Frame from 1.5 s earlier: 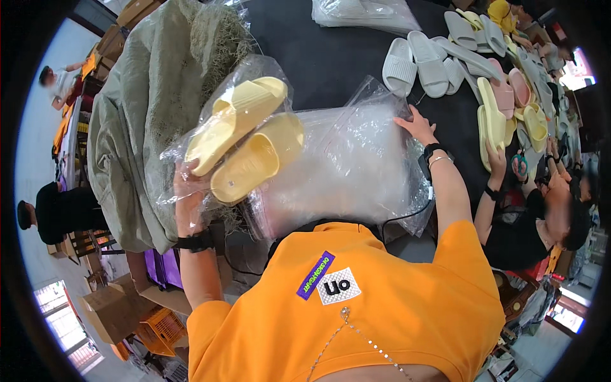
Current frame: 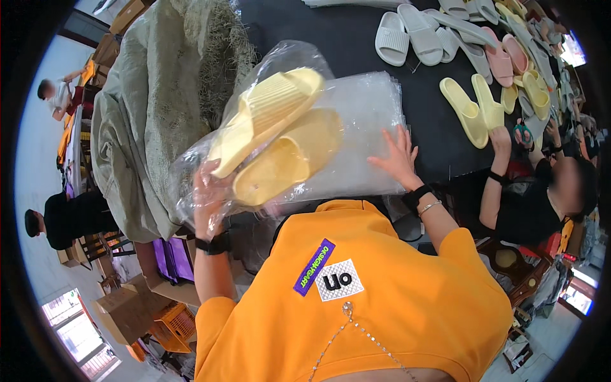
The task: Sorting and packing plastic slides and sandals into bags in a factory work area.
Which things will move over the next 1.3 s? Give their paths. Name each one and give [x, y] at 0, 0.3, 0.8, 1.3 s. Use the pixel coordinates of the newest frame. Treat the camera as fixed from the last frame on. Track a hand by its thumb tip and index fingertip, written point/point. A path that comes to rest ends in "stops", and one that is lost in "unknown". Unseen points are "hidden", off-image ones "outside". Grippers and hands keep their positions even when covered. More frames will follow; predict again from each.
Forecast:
pair of yellow slides in a clear plastic bag: [275, 137] [314, 137] stops
left hand: [227, 172]/[219, 161] [273, 146]/[246, 131] [229, 155]/[226, 133] [260, 173]/[261, 159]
right hand: [372, 161]/[385, 132] [368, 169]/[381, 139] [358, 194]/[358, 161] [356, 202]/[343, 191]

